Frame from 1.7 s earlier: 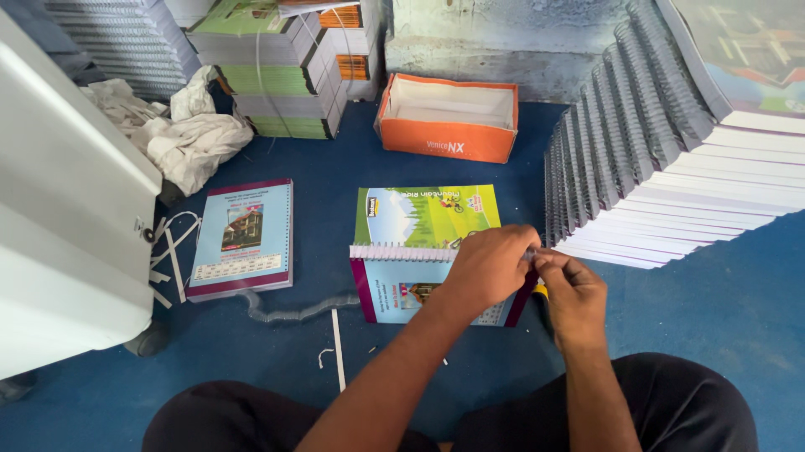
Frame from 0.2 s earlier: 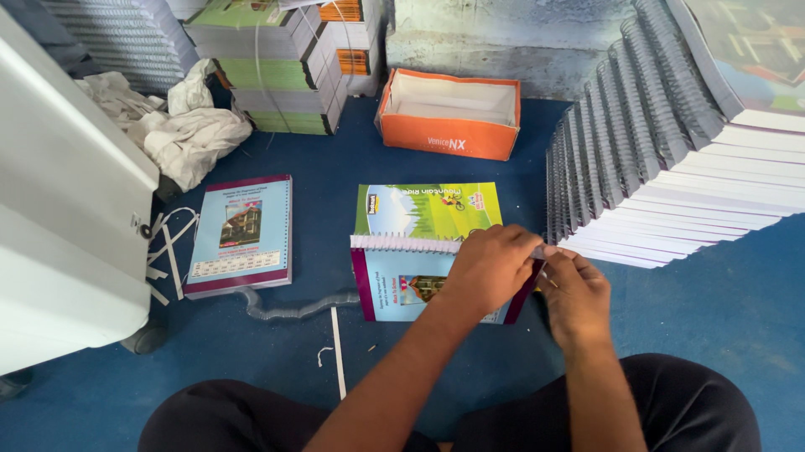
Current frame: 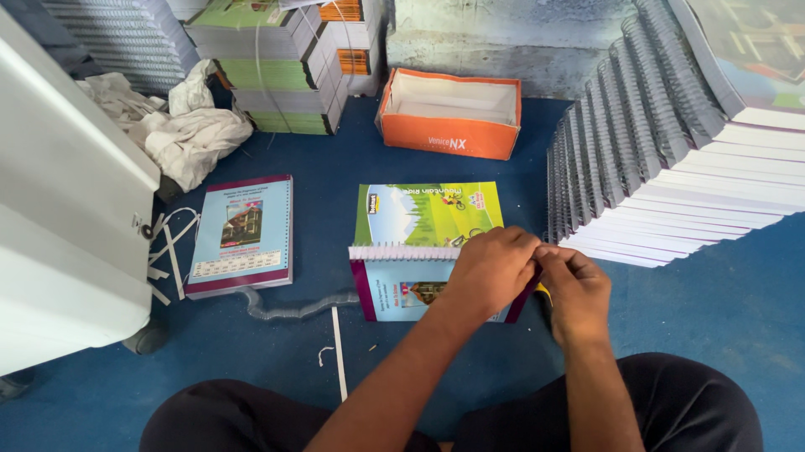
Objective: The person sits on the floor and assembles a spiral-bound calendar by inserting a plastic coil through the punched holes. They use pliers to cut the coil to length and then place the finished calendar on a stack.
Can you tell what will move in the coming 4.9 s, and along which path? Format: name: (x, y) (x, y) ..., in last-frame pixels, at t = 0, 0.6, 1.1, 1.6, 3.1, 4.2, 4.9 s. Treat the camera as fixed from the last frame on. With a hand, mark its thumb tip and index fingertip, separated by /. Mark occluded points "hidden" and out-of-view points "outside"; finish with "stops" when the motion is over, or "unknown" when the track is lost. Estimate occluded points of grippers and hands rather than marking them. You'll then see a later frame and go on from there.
spiral-bound book with purple-edged house cover: (443, 281) (443, 282) (455, 283) (482, 240) (448, 289) (429, 291) (427, 287)
left hand: (531, 263)/(531, 252) (469, 265)/(477, 247) (458, 265)/(461, 251) (486, 205)/(471, 188) (431, 290)/(434, 267) (517, 276)/(520, 245) (515, 270)/(517, 250)
right hand: (548, 252)/(541, 249) (515, 284)/(521, 260) (557, 258)/(608, 228) (542, 247)/(510, 236) (560, 256)/(540, 232) (544, 271)/(542, 251) (537, 261)/(532, 257)

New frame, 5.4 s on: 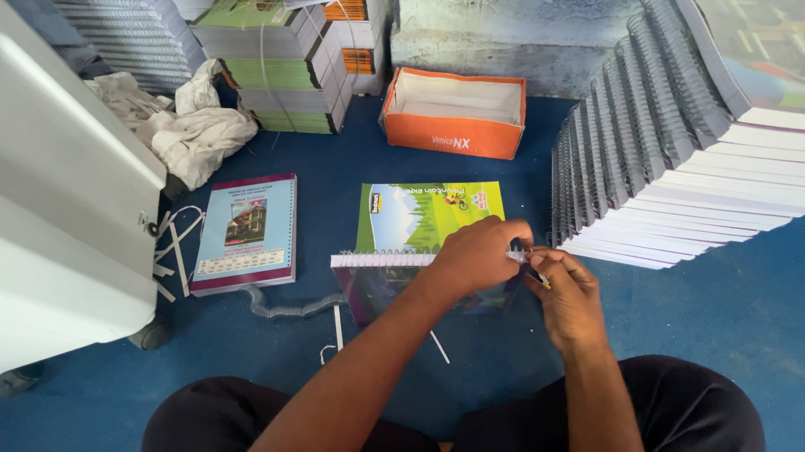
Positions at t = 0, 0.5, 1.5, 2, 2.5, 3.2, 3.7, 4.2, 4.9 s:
spiral-bound book with purple-edged house cover: (430, 284) (428, 284) (431, 283) (431, 284) (431, 284) (431, 282) (437, 277) (437, 278) (449, 276)
left hand: (521, 264)/(526, 246) (518, 258)/(523, 242) (521, 261)/(528, 248) (518, 256)/(520, 255) (520, 269)/(524, 255) (519, 266)/(522, 247) (462, 279)/(456, 232) (355, 286)/(339, 244) (378, 284)/(370, 266)
right hand: (540, 258)/(536, 256) (537, 257)/(529, 252) (538, 263)/(534, 261) (541, 258)/(539, 259) (545, 254)/(540, 252) (539, 259)/(538, 240) (508, 279)/(503, 259) (512, 272)/(511, 254) (515, 275)/(512, 251)

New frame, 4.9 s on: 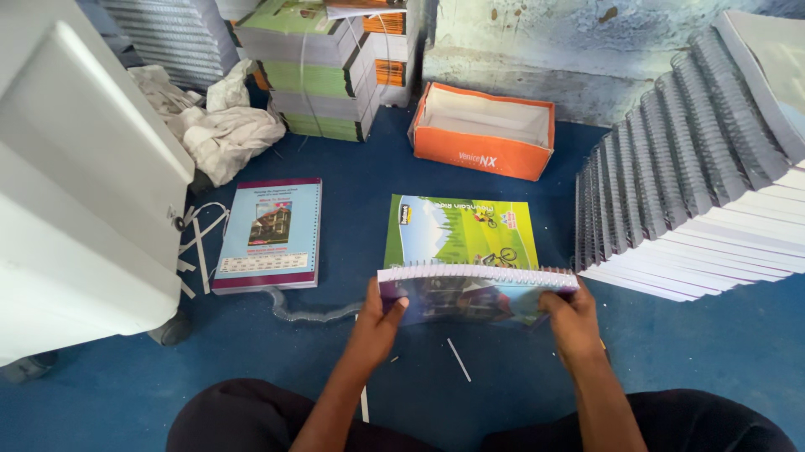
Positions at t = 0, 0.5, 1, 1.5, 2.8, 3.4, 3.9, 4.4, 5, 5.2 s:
spiral-bound book with purple-edged house cover: (475, 295) (474, 293) (469, 298) (505, 255) outside outside outside (801, 105) stops
left hand: (404, 299)/(396, 280) (413, 291)/(410, 244) (496, 295)/(505, 270) (529, 214)/(508, 200) (772, 25)/(740, 41) (768, 53)/(721, 66) (745, 50)/(702, 55) (732, 47)/(686, 49) (472, 168)/(472, 165) (406, 207)/(406, 204)
right hand: (542, 297)/(539, 273) (541, 301)/(545, 289) (538, 302)/(538, 279) (608, 277)/(627, 267) outside outside outside outside (659, 148)/(667, 131) (559, 196)/(565, 184)

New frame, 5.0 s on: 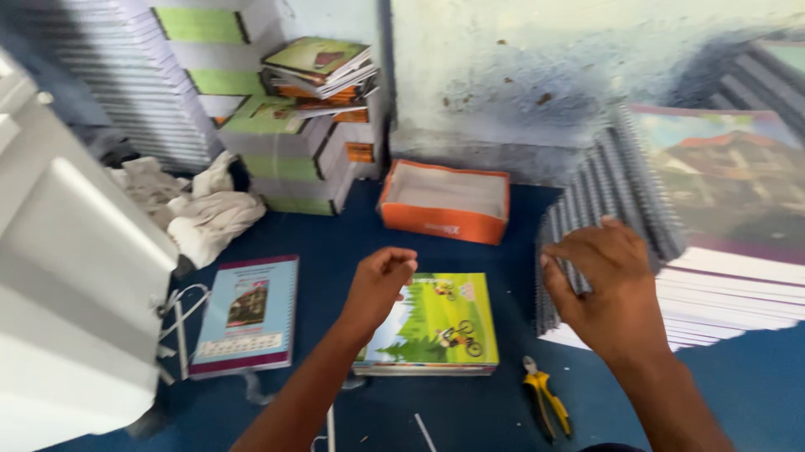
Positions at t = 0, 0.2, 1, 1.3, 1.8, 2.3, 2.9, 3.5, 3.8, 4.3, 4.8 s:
unbound punched book with purple-edged house cover: (247, 314) (247, 314) (247, 314) (247, 314) (244, 318) (245, 314) (240, 317) (241, 322) (235, 324) (265, 296) (354, 254)
left hand: (414, 263)/(417, 258) (361, 296)/(364, 291) (273, 360)/(268, 351) (249, 351)/(253, 358) (261, 358)/(272, 368) (261, 352)/(272, 349) (260, 348)/(265, 348) (262, 351)/(266, 352) (260, 355)/(267, 354) (290, 343)/(315, 345) (319, 340)/(346, 339)
right hand: (550, 262)/(553, 249) (479, 297)/(482, 288) (413, 361)/(415, 355) (408, 360)/(409, 352) (411, 363)/(412, 354) (411, 362)/(412, 355) (419, 357)/(420, 348) (279, 317)/(299, 332) (265, 307)/(285, 314) (295, 283)/(303, 279) (362, 246)/(367, 224)

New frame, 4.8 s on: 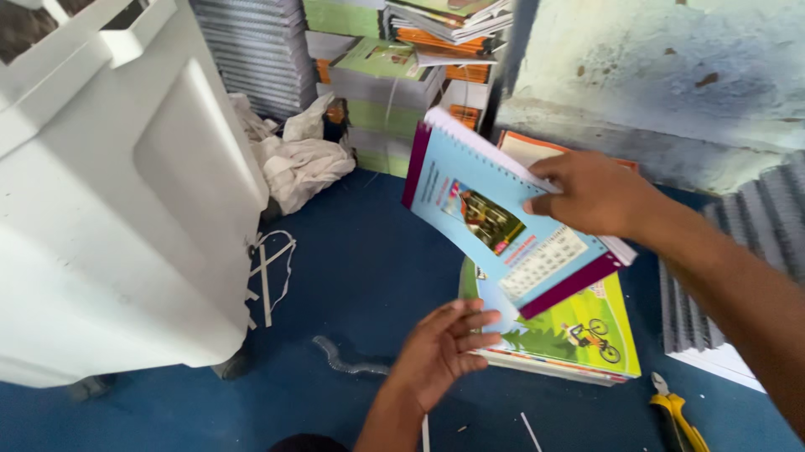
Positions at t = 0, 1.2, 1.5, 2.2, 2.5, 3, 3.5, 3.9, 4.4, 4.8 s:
unbound punched book with purple-edged house cover: (513, 216) (533, 323) (536, 326) (553, 323) (568, 304) (574, 276) (573, 277) (577, 278) (574, 276) (567, 288)
left hand: (455, 303)/(478, 307) (459, 315)/(463, 310) (459, 322)/(461, 313) (470, 324)/(467, 306) (480, 309)/(482, 288) (476, 279)/(475, 260) (486, 280)/(474, 260) (488, 281)/(476, 265) stops
right hand: (527, 208)/(528, 186) (571, 378)/(548, 346) (549, 410)/(543, 359) (608, 318)/(613, 312) (633, 307)/(625, 296) (631, 300)/(636, 277) (629, 302)/(627, 284) (621, 304)/(628, 290) (622, 304)/(629, 285) (625, 304)/(620, 282)

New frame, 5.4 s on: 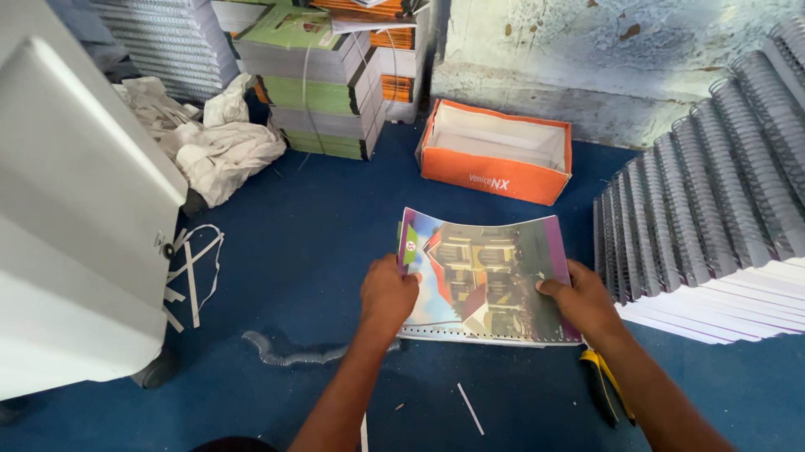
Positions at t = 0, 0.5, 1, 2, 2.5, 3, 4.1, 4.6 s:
clear plastic spiral coil: (314, 357) (314, 357) (304, 365) (405, 412) (430, 420) (435, 419) (453, 359) (453, 362)
left hand: (417, 274)/(403, 263) (395, 275)/(367, 266) (376, 369)/(370, 337) (440, 363)/(441, 369) (488, 345)/(487, 315) (479, 348)/(479, 317) (490, 341)/(488, 317) (491, 353)/(488, 336)
right hand: (541, 283)/(540, 267) (537, 291)/(565, 265) (557, 287)/(580, 260) (462, 373)/(461, 365) (503, 348)/(496, 336) (496, 351)/(485, 341) (518, 344)/(511, 333) (499, 368)/(493, 348)

